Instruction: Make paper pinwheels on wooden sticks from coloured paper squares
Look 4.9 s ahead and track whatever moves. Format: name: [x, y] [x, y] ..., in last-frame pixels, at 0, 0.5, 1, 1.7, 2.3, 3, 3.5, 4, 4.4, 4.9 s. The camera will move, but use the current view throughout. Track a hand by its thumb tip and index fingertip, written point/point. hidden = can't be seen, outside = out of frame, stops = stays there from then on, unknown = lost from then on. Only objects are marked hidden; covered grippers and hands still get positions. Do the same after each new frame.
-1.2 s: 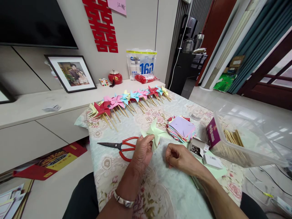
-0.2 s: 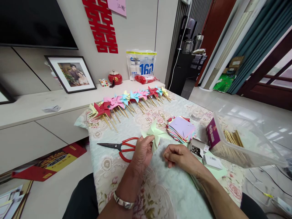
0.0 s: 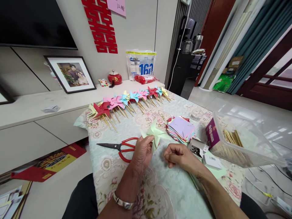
light green paper pinwheel: [154, 133] [155, 133] [155, 133] [157, 138] [162, 142] [163, 143] stops
left hand: [156, 135]/[155, 138] [156, 135]/[155, 138] [156, 135]/[155, 137] [161, 137]/[160, 134] [168, 143]/[168, 137] [169, 143]/[168, 138] stops
right hand: [166, 159]/[166, 160] [164, 159]/[165, 159] [163, 162]/[165, 161] [170, 148]/[171, 151] [168, 144]/[167, 147] [169, 143]/[169, 147] [170, 143]/[170, 148] [170, 144]/[171, 148] [170, 144]/[171, 148] [169, 143]/[171, 142]

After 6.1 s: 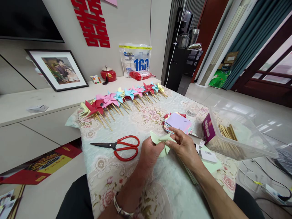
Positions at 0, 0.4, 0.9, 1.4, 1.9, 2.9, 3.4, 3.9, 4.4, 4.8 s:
light green paper pinwheel: [162, 141] [162, 141] [162, 141] [162, 141] [163, 142] [160, 138] [160, 137] [160, 139] [158, 138] [155, 133]
thin wooden stick: hidden hidden hidden hidden hidden hidden hidden hidden [221, 119] [168, 141]
left hand: [167, 142]/[167, 136] [167, 142]/[165, 135] [165, 142]/[165, 136] [166, 143]/[165, 137] [166, 145]/[167, 138] [163, 138]/[162, 135] [162, 137]/[159, 135] [163, 139]/[161, 134] [162, 138]/[160, 133] [157, 134]/[155, 134]
right hand: [166, 141]/[167, 128] [166, 141]/[167, 129] [165, 141]/[165, 131] [166, 141]/[165, 134] [167, 140]/[165, 136] [177, 130]/[172, 127] [232, 118]/[229, 117] [219, 135]/[224, 137] [230, 124]/[237, 127] [170, 149]/[176, 153]

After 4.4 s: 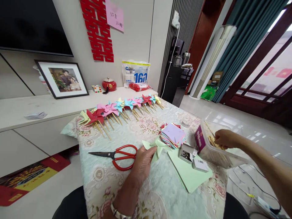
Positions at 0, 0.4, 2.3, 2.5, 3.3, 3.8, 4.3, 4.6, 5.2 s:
light green paper pinwheel: [156, 147] [154, 142] [148, 139] [148, 138] [149, 140] [151, 139] [155, 146] [158, 149] [163, 156]
thin wooden stick: [210, 130] [165, 149] hidden hidden hidden hidden hidden hidden hidden
thin wooden stick: hidden hidden hidden [211, 137] [184, 151] [158, 165] [148, 173] [148, 179] [151, 162]
left hand: [160, 146]/[158, 143] [156, 142]/[153, 142] [149, 140]/[145, 140] [150, 141]/[146, 139] [151, 140]/[147, 140] [153, 141]/[150, 140] [158, 145]/[156, 141] [161, 149]/[159, 145] [147, 139]/[149, 138]
right hand: [217, 135]/[223, 138] [167, 157]/[172, 161] [216, 143]/[221, 147] [212, 145]/[219, 146] unknown

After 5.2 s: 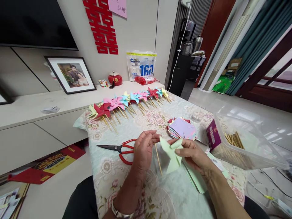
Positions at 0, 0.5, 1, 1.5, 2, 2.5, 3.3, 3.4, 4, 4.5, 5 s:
light green paper pinwheel: [172, 153] [163, 171] [160, 177] [171, 161] [180, 158] [182, 155] stops
thin wooden stick: [158, 159] [160, 144] [156, 148] [160, 142] [166, 145] [170, 145] [171, 147] stops
left hand: [153, 134]/[156, 133] [149, 135]/[155, 136] [156, 134]/[155, 133] [164, 139]/[162, 141] [169, 145]/[167, 143] [172, 144]/[170, 146] [171, 147]/[173, 150] [171, 147]/[173, 149] [171, 146]/[172, 149] [169, 147]/[172, 149] [169, 150]/[173, 150]
right hand: [175, 152]/[170, 144] [166, 171]/[165, 168] [164, 176]/[164, 174] [173, 158]/[173, 162] [174, 151]/[171, 154] [176, 149]/[173, 150] stops

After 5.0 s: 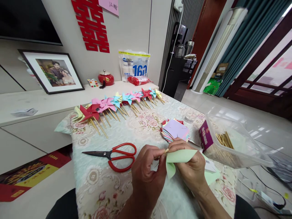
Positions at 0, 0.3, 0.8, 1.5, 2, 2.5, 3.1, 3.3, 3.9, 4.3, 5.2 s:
light green paper pinwheel: [177, 159] [177, 159] [181, 153] [196, 139] [175, 156] [178, 157] [178, 161] [178, 160] stops
thin wooden stick: [163, 153] [163, 153] [168, 151] [163, 135] [146, 143] [149, 158] [164, 150] stops
left hand: [163, 155]/[167, 155] [164, 153]/[166, 155] [170, 152]/[166, 150] [155, 145]/[155, 134] [140, 135]/[136, 136] [154, 141]/[154, 141] [165, 150]/[165, 152] [164, 149]/[165, 152] [165, 153]/[167, 154] stops
right hand: [171, 153]/[169, 154] [171, 154]/[169, 157] [179, 154]/[178, 151] [191, 144]/[189, 139] [173, 163]/[171, 158] [172, 163]/[171, 160] [171, 154]/[169, 157] [171, 153]/[169, 156] stops

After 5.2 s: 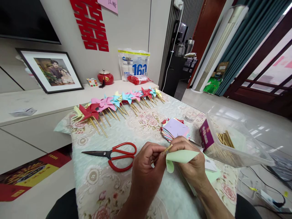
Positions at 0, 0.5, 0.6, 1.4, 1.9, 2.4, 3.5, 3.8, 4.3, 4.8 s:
left hand: [166, 153]/[168, 152] [165, 154]/[167, 154] [165, 153]/[167, 154] [163, 154]/[166, 156] [162, 154]/[165, 157] [162, 154]/[165, 156] [163, 154]/[167, 157] [164, 155]/[169, 157] [162, 158]/[170, 158] [162, 156]/[168, 153]
right hand: [172, 151]/[169, 155] [172, 152]/[169, 155] [172, 152]/[168, 155] [171, 155]/[168, 157] [172, 153]/[168, 156] [171, 153]/[168, 155] [171, 152]/[169, 141] [173, 153]/[169, 148] [173, 153]/[170, 150] [171, 152]/[172, 141]

